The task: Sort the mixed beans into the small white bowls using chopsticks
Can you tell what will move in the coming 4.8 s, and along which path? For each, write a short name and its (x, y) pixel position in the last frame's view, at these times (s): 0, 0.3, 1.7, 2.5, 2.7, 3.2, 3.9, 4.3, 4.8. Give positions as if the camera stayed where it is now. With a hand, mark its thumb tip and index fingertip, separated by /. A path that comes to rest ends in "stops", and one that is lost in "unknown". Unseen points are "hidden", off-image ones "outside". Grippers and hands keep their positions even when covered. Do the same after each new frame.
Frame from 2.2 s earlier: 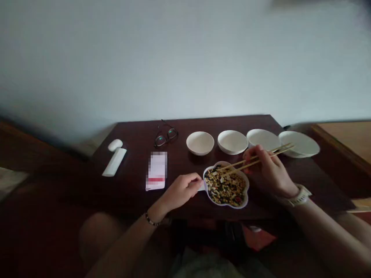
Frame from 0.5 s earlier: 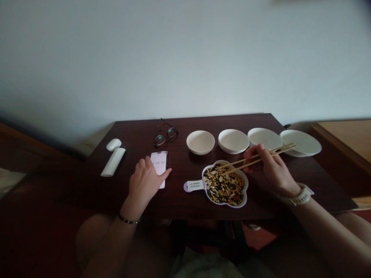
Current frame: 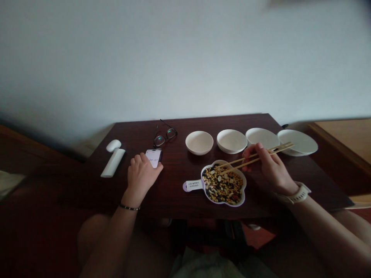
pair of wooden chopsticks: (253, 158) (253, 158) hidden (247, 136) (257, 144) (254, 158) stops
left hand: (158, 162)/(145, 158) (170, 160)/(167, 154) (198, 180)/(196, 188) stops

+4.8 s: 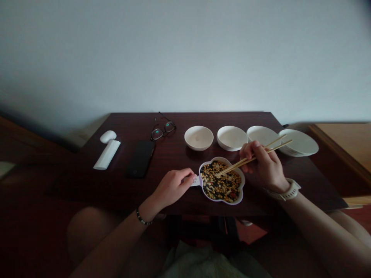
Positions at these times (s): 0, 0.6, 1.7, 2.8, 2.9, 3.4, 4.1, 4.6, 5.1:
pair of wooden chopsticks: (253, 157) (255, 125) (257, 149) (258, 150) (259, 150) (253, 151) (254, 150) (262, 128) (268, 131)
right hand: (255, 142)/(250, 159) (258, 108)/(245, 127) (251, 135)/(249, 154) (254, 134)/(252, 153) (256, 133)/(253, 152) (249, 136)/(247, 155) (250, 136)/(248, 155) (265, 108)/(258, 128) (265, 114)/(257, 133)

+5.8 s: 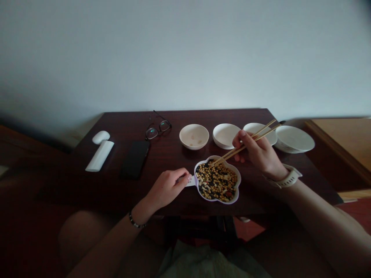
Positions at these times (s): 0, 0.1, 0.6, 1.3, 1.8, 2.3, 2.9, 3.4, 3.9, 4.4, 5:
pair of wooden chopsticks: (245, 144) (245, 144) (249, 142) (247, 135) (243, 144) (244, 145) (245, 145) (241, 147) (241, 147) (245, 141) (239, 134)
right hand: (240, 131)/(237, 148) (241, 130)/(238, 148) (249, 124)/(244, 143) (250, 120)/(242, 134) (239, 130)/(235, 147) (239, 130)/(236, 147) (239, 130)/(237, 148) (235, 133)/(232, 150) (235, 134)/(232, 150) (246, 123)/(244, 140) (240, 119)/(235, 135)

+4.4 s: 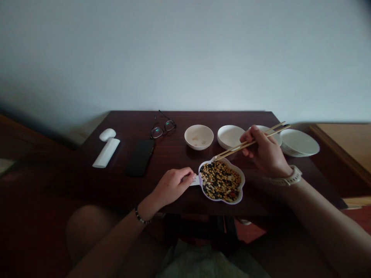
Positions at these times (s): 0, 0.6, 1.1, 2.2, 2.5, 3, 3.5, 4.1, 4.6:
pair of wooden chopsticks: (251, 142) (246, 135) (253, 146) (241, 151) (241, 151) (243, 151) (244, 156) (232, 157) (235, 166)
left hand: (195, 176)/(193, 183) (194, 177)/(193, 183) (195, 175)/(193, 183) (195, 176)/(193, 183) (195, 176)/(193, 183) (195, 176)/(193, 183) (193, 176)/(194, 172) (191, 174)/(191, 181) (198, 187)/(197, 192)
right hand: (252, 125)/(249, 141) (247, 120)/(241, 136) (247, 131)/(245, 147) (236, 139)/(233, 154) (236, 140)/(233, 154) (240, 138)/(238, 152) (251, 137)/(250, 155) (235, 153)/(228, 156) (225, 157)/(234, 159)

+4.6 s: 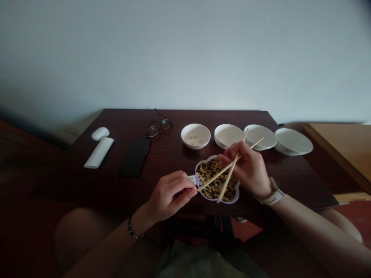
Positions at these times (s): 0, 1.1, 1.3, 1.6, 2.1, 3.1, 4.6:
pair of wooden chopsticks: (232, 166) (254, 149) (250, 150) (246, 151) (250, 148) (245, 150) (245, 148)
left hand: (194, 188)/(194, 193) (191, 174)/(193, 177) stops
right hand: (222, 157)/(230, 159) (227, 144)/(229, 159) (223, 148)/(227, 159) (222, 150)/(225, 161) (227, 145)/(226, 159) stops

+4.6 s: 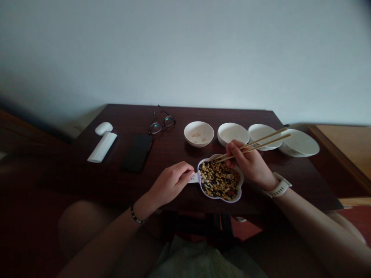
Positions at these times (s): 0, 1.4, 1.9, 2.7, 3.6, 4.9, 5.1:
pair of wooden chopsticks: (250, 147) (250, 147) (254, 143) (253, 124) (248, 150) (274, 134) (277, 131)
right hand: (229, 144)/(228, 157) (228, 145)/(228, 158) (240, 135)/(241, 149) (229, 117)/(228, 125) (231, 143)/(227, 157) (260, 123)/(253, 136) (265, 119)/(256, 132)

